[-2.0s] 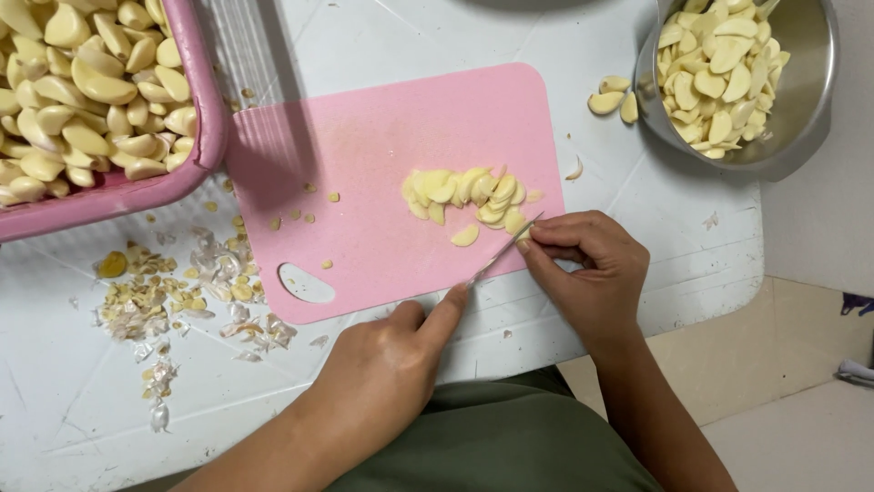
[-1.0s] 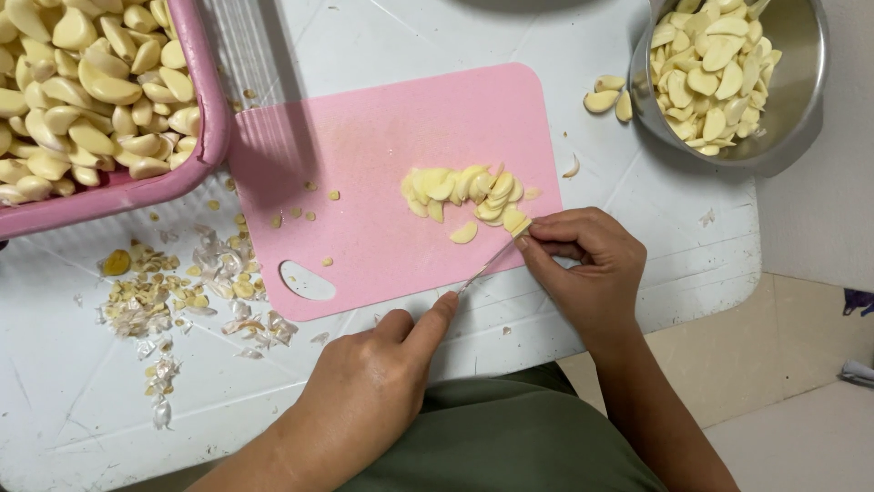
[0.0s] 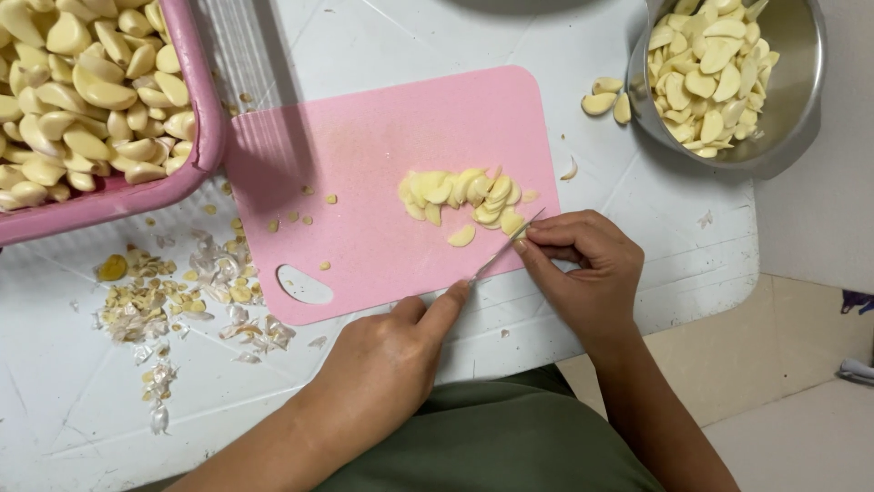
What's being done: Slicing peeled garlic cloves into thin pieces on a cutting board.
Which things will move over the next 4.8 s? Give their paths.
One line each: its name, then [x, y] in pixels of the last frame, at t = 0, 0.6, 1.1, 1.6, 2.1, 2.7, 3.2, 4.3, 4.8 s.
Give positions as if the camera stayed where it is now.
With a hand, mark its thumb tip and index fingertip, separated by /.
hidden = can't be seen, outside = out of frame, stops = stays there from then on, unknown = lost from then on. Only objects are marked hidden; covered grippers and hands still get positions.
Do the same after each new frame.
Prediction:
small paring knife: [489, 261] [474, 270] [476, 278] [484, 272] [501, 252] [478, 271] [494, 262] [497, 259] [516, 241]
left hand: [420, 341]/[461, 282] [408, 346]/[445, 289] [402, 354]/[448, 301] [411, 349]/[454, 295] [430, 329]/[476, 268] [415, 353]/[451, 292] [420, 343]/[465, 284] [436, 336]/[472, 279] [459, 307]/[487, 270]

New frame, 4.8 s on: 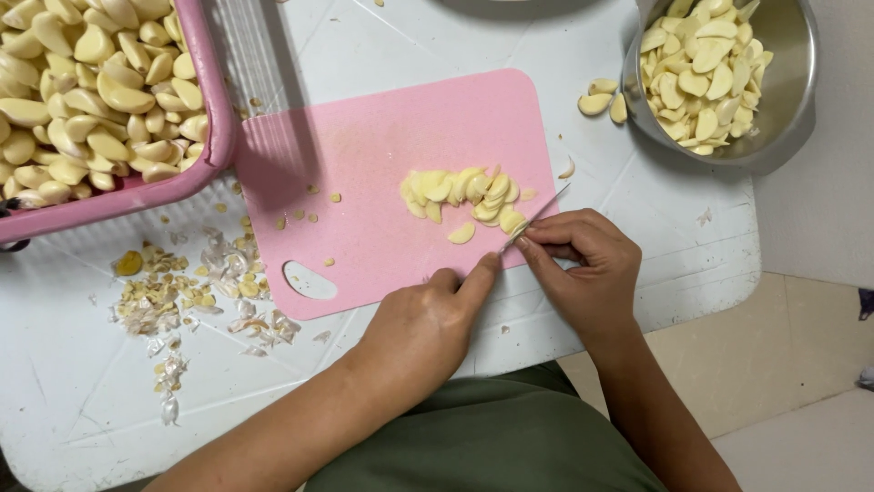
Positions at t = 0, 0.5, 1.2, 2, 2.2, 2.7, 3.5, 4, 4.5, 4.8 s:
small paring knife: [515, 238] [490, 260] [486, 270] [506, 247] [496, 255] [479, 277] [496, 259] [482, 268] [484, 273] [489, 266]
left hand: [459, 302]/[487, 266] [424, 339]/[466, 277] [416, 349]/[458, 294] [435, 321]/[482, 262] [423, 334]/[471, 271] [410, 353]/[451, 299] [427, 336]/[470, 278] [414, 344]/[454, 285] [410, 347]/[455, 295] [425, 339]/[462, 288]

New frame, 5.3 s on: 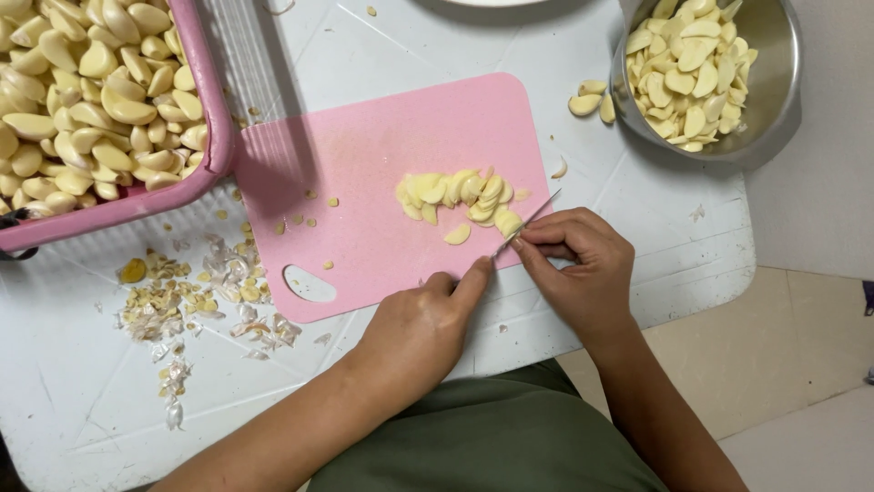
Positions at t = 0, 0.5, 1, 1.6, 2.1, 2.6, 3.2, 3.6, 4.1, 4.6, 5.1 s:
small paring knife: [505, 243] [483, 253] [465, 262] [470, 256] [467, 255] [467, 262] [458, 260] [467, 251] [464, 255] [460, 268] [449, 272]
peeled garlic clove: [515, 231] [500, 216] [500, 216] [500, 216] [500, 216] [500, 216] hidden hidden hidden hidden hidden
peeled garlic clove: [583, 104] [583, 104] [583, 104] [583, 104] [583, 104] [583, 104] [583, 104] [583, 104] [565, 145] [546, 189] [525, 237]
curved scrap of garlic skin: [561, 169] [561, 169] [561, 169] [561, 169] [561, 169] [548, 168] [436, 169] [240, 292] [352, 218] stops
left hand: [437, 315]/[481, 260] [428, 313]/[460, 274] [424, 315]/[443, 282] [427, 311]/[448, 279] [429, 310]/[446, 278] [430, 313]/[447, 281] [427, 312]/[443, 278] [416, 284]/[420, 293] [432, 308]/[443, 278] [417, 312]/[440, 288] [408, 317]/[427, 290]
right hand: [515, 240]/[523, 237] [511, 244]/[519, 241] [558, 241]/[567, 205] [594, 241]/[579, 228] [563, 180]/[561, 155] [556, 178]/[560, 172] [444, 174]/[422, 161] [213, 321]/[206, 310] [526, 122]/[515, 92] [603, 136]/[581, 128] [527, 246]/[524, 231]

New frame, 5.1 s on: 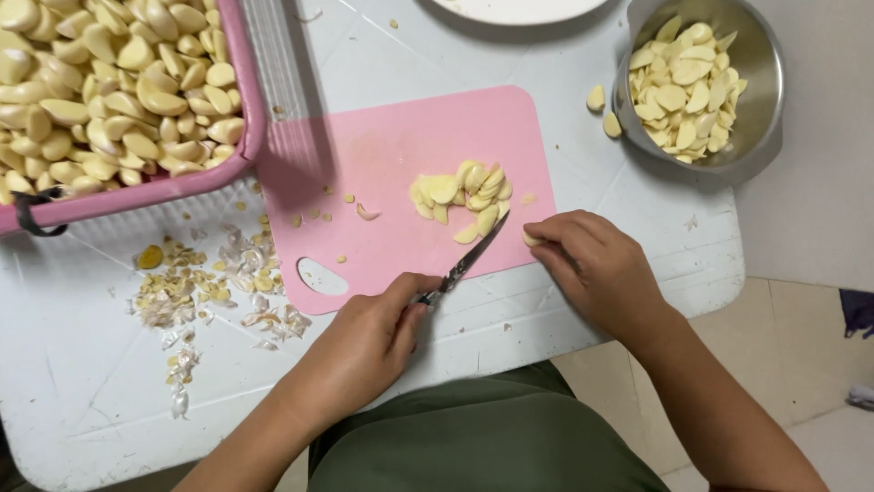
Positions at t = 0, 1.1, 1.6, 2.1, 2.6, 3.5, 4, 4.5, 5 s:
small paring knife: [459, 269] [486, 269] [480, 278] [318, 267] [298, 305] [431, 271] [489, 256] [493, 253] [490, 262]
peeled garlic clove: [533, 238] [523, 244] [576, 235] [546, 223] [536, 219] [527, 239] stops
left hand: [418, 311]/[436, 287] [413, 346]/[459, 287] [403, 348]/[451, 299] [289, 337]/[302, 300] [257, 373]/[282, 342] [399, 323]/[414, 288] [450, 310]/[468, 274] [447, 313]/[468, 272] [434, 335]/[465, 279]
right hand: [534, 246]/[532, 231] [526, 255]/[526, 246] [587, 241]/[577, 219] [554, 234]/[548, 211] [540, 233]/[536, 205] [533, 251]/[530, 224] [524, 240]/[530, 220] stops

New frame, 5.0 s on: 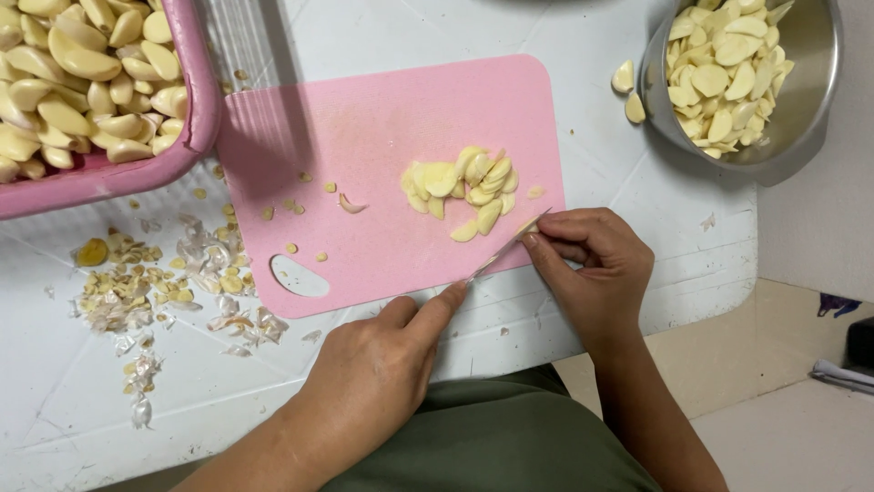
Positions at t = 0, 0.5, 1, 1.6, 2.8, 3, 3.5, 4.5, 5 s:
left hand: [425, 341]/[461, 282] [424, 338]/[463, 282] [418, 342]/[454, 285] [417, 344]/[458, 285] [416, 343]/[460, 285] [407, 348]/[453, 291] [419, 331]/[465, 270] [406, 345]/[459, 287] [425, 331]/[468, 275]

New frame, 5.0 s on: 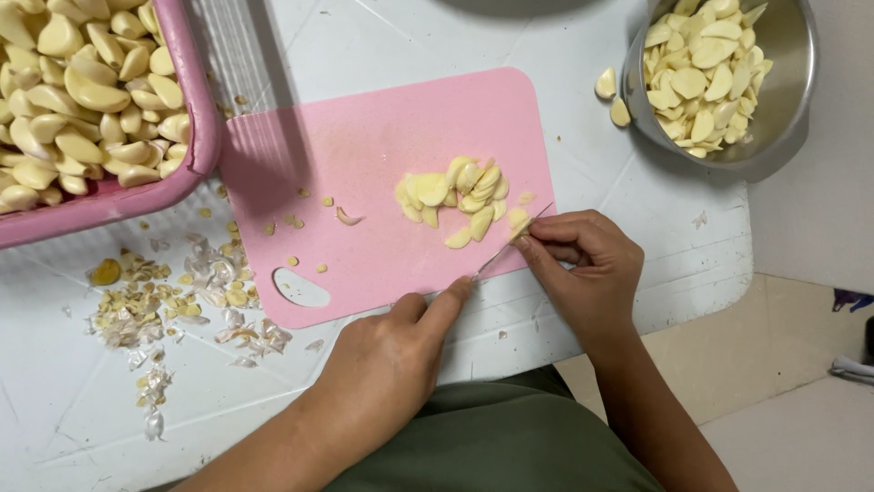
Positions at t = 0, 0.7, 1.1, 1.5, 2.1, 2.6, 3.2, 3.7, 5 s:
small paring knife: [493, 260] [483, 269] [490, 255] [479, 275] [485, 266] [484, 266] [491, 264] [480, 273] [489, 264]
left hand: [424, 336]/[463, 280] [408, 349]/[454, 291] [421, 332]/[464, 270] [406, 354]/[450, 296] [411, 345]/[456, 286] [411, 341]/[456, 283] [420, 338]/[461, 283] [395, 359]/[453, 294] [417, 345]/[461, 283]

